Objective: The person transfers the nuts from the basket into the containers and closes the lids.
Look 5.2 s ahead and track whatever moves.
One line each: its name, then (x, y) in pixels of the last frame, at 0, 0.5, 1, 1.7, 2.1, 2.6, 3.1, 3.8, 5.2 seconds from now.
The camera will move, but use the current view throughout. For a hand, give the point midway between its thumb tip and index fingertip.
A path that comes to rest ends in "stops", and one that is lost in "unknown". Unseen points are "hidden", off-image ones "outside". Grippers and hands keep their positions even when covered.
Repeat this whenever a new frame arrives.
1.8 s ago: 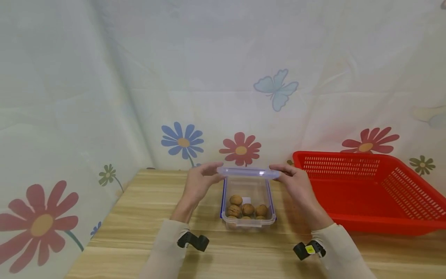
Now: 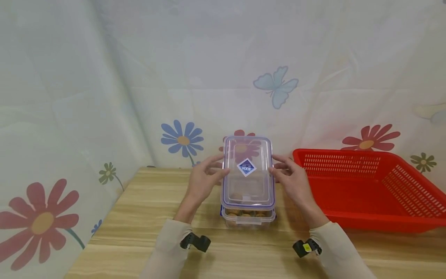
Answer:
clear plastic lid with blue seal and diamond label: (248, 172) (248, 177) (248, 182) (248, 188) (247, 189) stops
left hand: (223, 161) (223, 166) (224, 171) (224, 176) (224, 178) (224, 180) stops
right hand: (267, 161) (265, 167) (264, 172) (263, 177) (262, 179) (262, 181) (260, 182) stops

